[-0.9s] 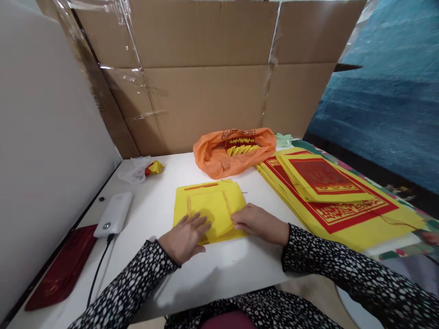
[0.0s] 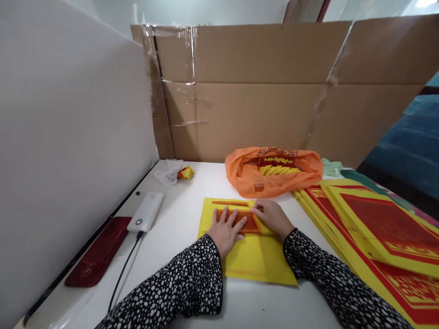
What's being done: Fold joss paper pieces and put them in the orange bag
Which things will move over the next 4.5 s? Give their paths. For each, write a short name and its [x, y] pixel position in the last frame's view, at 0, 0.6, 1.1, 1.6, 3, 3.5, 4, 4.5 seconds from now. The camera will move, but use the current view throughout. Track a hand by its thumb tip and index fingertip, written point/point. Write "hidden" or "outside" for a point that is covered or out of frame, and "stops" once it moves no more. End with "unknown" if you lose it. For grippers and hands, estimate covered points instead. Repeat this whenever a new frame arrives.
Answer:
left hand: [245, 238]/[246, 218] [244, 234]/[246, 217] [244, 237]/[245, 216] [242, 246]/[245, 218] [208, 224]/[221, 220] [211, 233]/[218, 228] [211, 219]/[219, 214] [228, 240]/[232, 227]
right hand: [253, 208]/[255, 212] [253, 206]/[257, 211] [253, 208]/[251, 202] [245, 261]/[244, 229] [263, 246]/[262, 228] [232, 239]/[231, 244] [234, 229]/[232, 221] [234, 228]/[231, 229]

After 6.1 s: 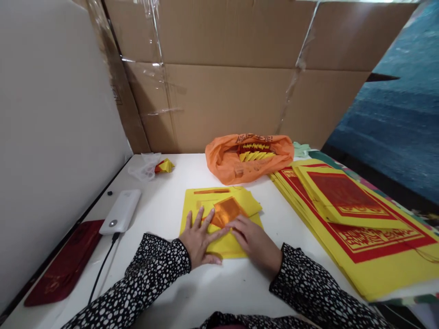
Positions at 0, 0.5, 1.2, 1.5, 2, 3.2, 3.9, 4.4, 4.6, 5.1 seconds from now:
yellow joss paper sheet with orange foil: [227, 212] [227, 210] [227, 217] [224, 213] [223, 208] [230, 207] [236, 206] [226, 198] [221, 214] [219, 205]
left hand: [224, 265]/[225, 227] [208, 226]/[215, 213] [202, 225]/[220, 222] [209, 229]/[213, 227] [196, 213]/[199, 203] [216, 236]/[222, 222] [221, 224]/[226, 217] [210, 201]/[221, 192] [213, 219]/[218, 214] [210, 206]/[212, 199]
right hand: [235, 229]/[226, 227] [232, 238]/[222, 234] [235, 218]/[224, 203] [231, 208]/[220, 195] [218, 215]/[222, 218] [224, 218]/[217, 214] [253, 191]/[252, 193] [242, 202]/[237, 199] [237, 222]/[228, 221] [229, 204]/[222, 198]

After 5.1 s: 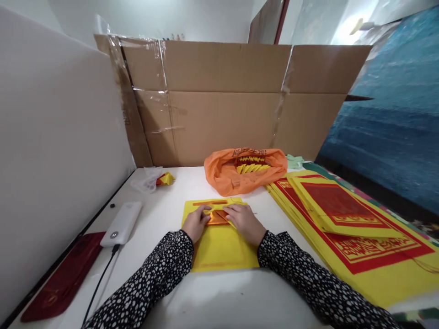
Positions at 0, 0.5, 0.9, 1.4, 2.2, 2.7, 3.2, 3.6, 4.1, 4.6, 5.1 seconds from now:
yellow joss paper sheet with orange foil: [217, 217] [217, 219] [217, 219] [216, 219] [218, 219] [225, 209] [222, 231] [220, 224] stops
left hand: [209, 217]/[211, 211] [208, 218]/[211, 216] [208, 217]/[211, 216] [209, 217]/[212, 217] [217, 216]/[218, 212] [217, 205]/[214, 208] [219, 243]/[225, 225] [218, 227]/[215, 229] [219, 225]/[211, 228] [219, 226]/[211, 228] [215, 225]/[214, 216]
right hand: [227, 215]/[221, 209] [225, 227]/[219, 216] [226, 227]/[220, 215] [232, 229]/[217, 217] [218, 249]/[212, 227] [239, 221]/[227, 211] [230, 238]/[223, 239] [223, 228]/[223, 227] [223, 266]/[218, 239] [223, 264]/[217, 239] [221, 247]/[218, 228]

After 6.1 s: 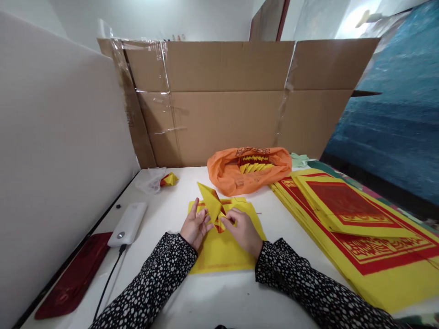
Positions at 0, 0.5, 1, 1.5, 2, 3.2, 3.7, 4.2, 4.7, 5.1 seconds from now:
yellow joss paper sheet with orange foil: [213, 207] [209, 210] [218, 223] [218, 229] [217, 222] [216, 221] [215, 219] [209, 209] stops
left hand: [209, 210]/[200, 197] [202, 206]/[218, 203] [211, 226]/[220, 204] [220, 244]/[220, 214] [215, 219]/[213, 221] [212, 217]/[212, 221] [217, 228]/[215, 211] [213, 216]/[210, 206] [203, 203]/[209, 210] [209, 209]/[209, 217]
right hand: [221, 216]/[227, 227] [215, 221]/[221, 222] [222, 223]/[211, 224] [227, 238]/[221, 240] [222, 234]/[215, 227] [218, 269]/[214, 239] [219, 275]/[214, 242] [220, 232]/[216, 216] [216, 216]/[223, 222] [215, 219]/[221, 224]

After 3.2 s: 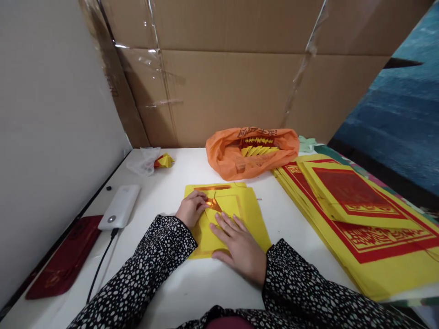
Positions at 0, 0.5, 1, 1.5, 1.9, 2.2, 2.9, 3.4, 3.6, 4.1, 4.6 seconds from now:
yellow joss paper sheet with orange foil: [212, 207] [211, 205] [204, 196] [206, 197] [207, 197] [207, 195] [238, 150] hidden hidden hidden hidden
yellow joss paper sheet with orange foil: [206, 234] [206, 234] [206, 234] [206, 234] [206, 234] [206, 234] [206, 234] [206, 234] [206, 234] [233, 234] [232, 233]
left hand: [208, 203]/[207, 207] [213, 213]/[211, 196] [209, 203]/[206, 191] [198, 189]/[204, 196] [205, 196]/[205, 204] [211, 203]/[207, 192] [209, 212]/[213, 200] [212, 264]/[221, 221] [209, 258]/[221, 230] [212, 246]/[214, 250] [208, 254]/[213, 247]
right hand: [212, 254]/[209, 226] [214, 261]/[209, 228] [216, 219]/[212, 203] [212, 203]/[220, 210] [211, 205]/[217, 211] [214, 204]/[213, 190] [228, 146]/[231, 142] [242, 157]/[245, 149] [242, 210]/[239, 200] [249, 253]/[247, 244] [245, 255]/[242, 242]

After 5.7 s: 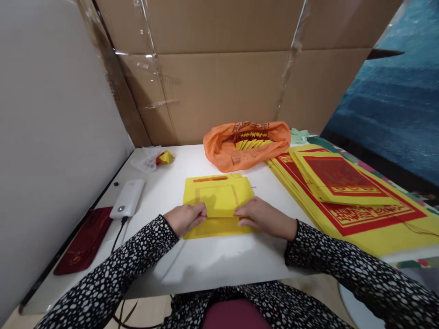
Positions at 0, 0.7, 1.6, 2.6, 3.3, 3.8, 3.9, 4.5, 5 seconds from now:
yellow joss paper sheet with orange foil: [219, 199] [215, 193] [213, 187] [217, 180] [217, 189] [218, 198] [217, 198] [214, 190] [217, 184]
left hand: [203, 217]/[202, 218] [221, 207]/[223, 192] [219, 203]/[220, 189] [223, 210]/[218, 188] [198, 202]/[205, 194] [196, 216]/[206, 210] [191, 211]/[199, 210] [192, 209]/[196, 205] [205, 218]/[212, 205]
right hand: [236, 225]/[238, 221] [227, 184]/[232, 188] [227, 182]/[233, 185] [214, 220]/[214, 194] [238, 209]/[241, 189] [212, 214]/[205, 209] [213, 214]/[205, 209] [209, 209]/[213, 213] [212, 200]/[210, 198]

